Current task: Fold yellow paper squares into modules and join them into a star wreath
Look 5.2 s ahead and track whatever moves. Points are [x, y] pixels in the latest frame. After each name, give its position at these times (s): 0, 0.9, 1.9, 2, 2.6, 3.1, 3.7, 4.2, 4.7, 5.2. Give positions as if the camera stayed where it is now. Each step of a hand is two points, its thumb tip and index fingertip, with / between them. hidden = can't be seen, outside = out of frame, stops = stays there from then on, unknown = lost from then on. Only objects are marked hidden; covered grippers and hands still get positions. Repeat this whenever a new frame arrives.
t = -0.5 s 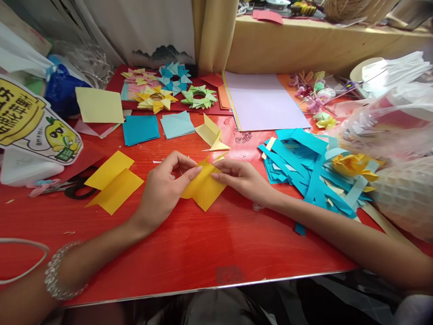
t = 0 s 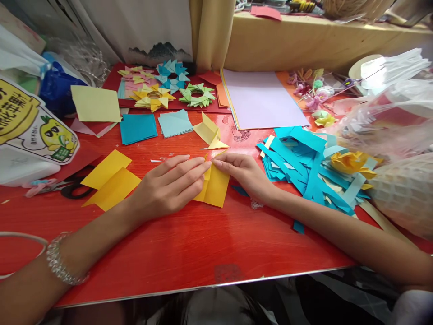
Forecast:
yellow creased origami paper: [212, 185] [213, 188] [209, 179] [210, 179] [207, 183] [205, 182] [205, 185] [206, 186] [206, 189] [206, 193]
left hand: [197, 183]/[203, 187] [205, 184]/[206, 184] [201, 169]/[201, 179] [200, 170]/[200, 177] [203, 171]/[203, 180] [202, 170]/[199, 178] [205, 174]/[200, 177] [208, 173]/[201, 179] [207, 174]/[203, 182] [208, 175]/[203, 184]
right hand: [215, 163]/[209, 168] [213, 167]/[208, 170] [213, 168]/[209, 165] [218, 164]/[210, 165] [215, 169]/[210, 168] [210, 176]/[201, 165] [208, 179]/[201, 167] [207, 178]/[218, 184] [205, 181]/[219, 186] [203, 185]/[218, 190]

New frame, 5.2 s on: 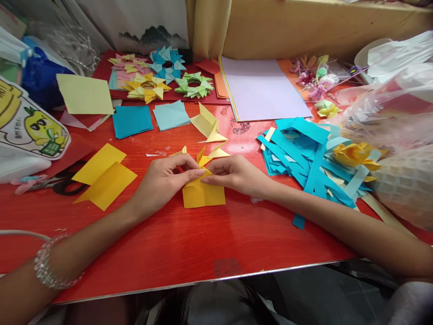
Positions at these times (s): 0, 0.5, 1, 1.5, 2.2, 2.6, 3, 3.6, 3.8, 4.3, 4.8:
yellow creased origami paper: [204, 188] [204, 178] [204, 179] [205, 182] [206, 191] [201, 169] [210, 172] [211, 174] [210, 176] [208, 178] [209, 181]
left hand: [206, 169]/[200, 178] [205, 168]/[194, 179] [200, 168]/[199, 179] [202, 167]/[199, 175] [204, 169]/[201, 175] [187, 148]/[186, 153] [203, 165]/[197, 170] [204, 167]/[197, 180] [201, 168]/[196, 180] [203, 169]/[195, 182] [205, 172]/[199, 182]
right hand: [200, 179]/[216, 184] [205, 169]/[218, 175] [204, 170]/[220, 176] [204, 169]/[206, 176] [201, 176]/[206, 181] [216, 148]/[216, 161] [212, 158]/[207, 159] [218, 159]/[201, 151] [216, 165]/[200, 158] [206, 169]/[199, 167] [205, 176]/[202, 175]

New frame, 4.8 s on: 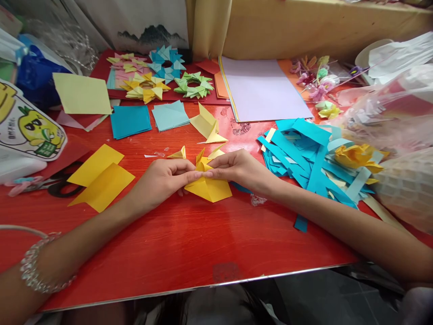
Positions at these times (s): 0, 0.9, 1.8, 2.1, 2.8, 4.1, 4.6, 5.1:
yellow creased origami paper: [208, 183] [208, 183] [208, 185] [207, 186] [210, 176] [208, 170] [209, 174] [212, 173]
left hand: [205, 174]/[198, 184] [203, 174]/[195, 184] [206, 174]/[200, 179] [204, 167]/[200, 173] [203, 174]/[192, 183] [202, 166]/[196, 165] [197, 164]/[201, 155] [195, 165]/[203, 157]
right hand: [204, 178]/[202, 177] [205, 168]/[209, 179] [205, 168]/[212, 181] [202, 168]/[209, 181] [207, 165]/[209, 176] [208, 163]/[219, 173] [213, 159]/[208, 155] [216, 155]/[210, 158]

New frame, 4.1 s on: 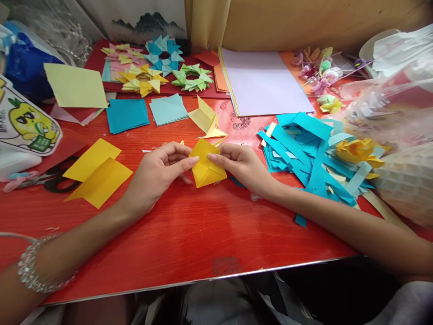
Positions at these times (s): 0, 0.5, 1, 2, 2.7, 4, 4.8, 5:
yellow creased origami paper: [207, 164] [208, 169] [211, 167] [211, 173] [205, 160] [202, 162] [198, 175] [195, 176]
left hand: [201, 161]/[194, 159] [196, 158]/[199, 149] [194, 159]/[202, 151] [203, 164]/[199, 173] [200, 160]/[193, 162] [203, 166]/[203, 138] [199, 165]/[202, 168] [197, 162]/[199, 167]
right hand: [207, 157]/[218, 167] [212, 153]/[207, 149] [215, 149]/[209, 152] [208, 159]/[210, 157] [208, 160]/[205, 156] [205, 167]/[213, 164] [206, 163]/[211, 165] [205, 162]/[206, 166]

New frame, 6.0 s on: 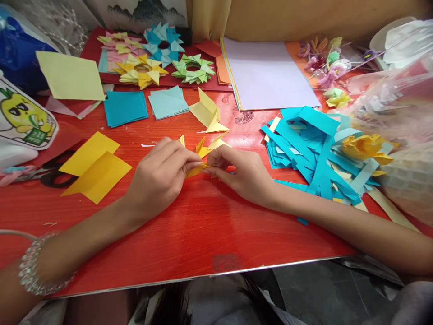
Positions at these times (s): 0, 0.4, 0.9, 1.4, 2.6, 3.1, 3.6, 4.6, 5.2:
yellow creased origami paper: [196, 169] [195, 169] [196, 172] [203, 155] [206, 152] [205, 155] [203, 156] [202, 160] [206, 161]
left hand: [197, 163]/[202, 167] [196, 162]/[202, 166] [202, 162]/[203, 163] [203, 161]/[198, 152] [195, 157]/[202, 157] [198, 159]/[203, 158] [203, 159]/[198, 169] [206, 159]/[198, 172] [208, 175]/[226, 147]
right hand: [206, 170]/[212, 171] [202, 167]/[216, 169] [204, 165]/[203, 158] [209, 156]/[209, 164] [209, 152]/[209, 155] [208, 154]/[210, 157] [209, 155]/[209, 161] [202, 170]/[205, 183] [204, 168]/[205, 184]

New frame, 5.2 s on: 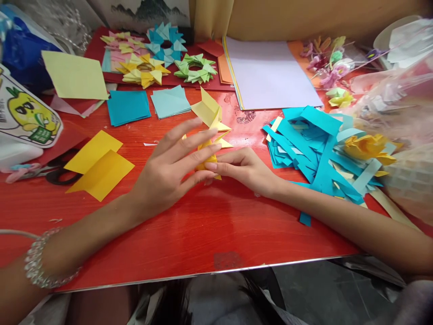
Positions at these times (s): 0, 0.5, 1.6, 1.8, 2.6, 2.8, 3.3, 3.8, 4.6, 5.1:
yellow creased origami paper: [208, 160] [199, 151] [204, 154] [208, 154] [206, 153] [204, 152] [205, 150] [206, 153] [198, 158] [197, 165]
left hand: [210, 173]/[228, 146] [202, 155]/[207, 146] [199, 151]/[203, 155] [201, 155]/[206, 145] [191, 153]/[208, 148] [193, 154]/[206, 141] [203, 154]/[200, 161] [200, 151]/[197, 163] [204, 161]/[198, 166] [209, 168]/[204, 172]
right hand: [206, 166]/[207, 182] [213, 152]/[204, 145] [205, 164]/[200, 153] [208, 158]/[206, 159] [211, 159]/[201, 145] [209, 163]/[199, 141] [208, 161]/[203, 139] [204, 161]/[210, 171] [204, 171]/[213, 182] [207, 173]/[211, 186]

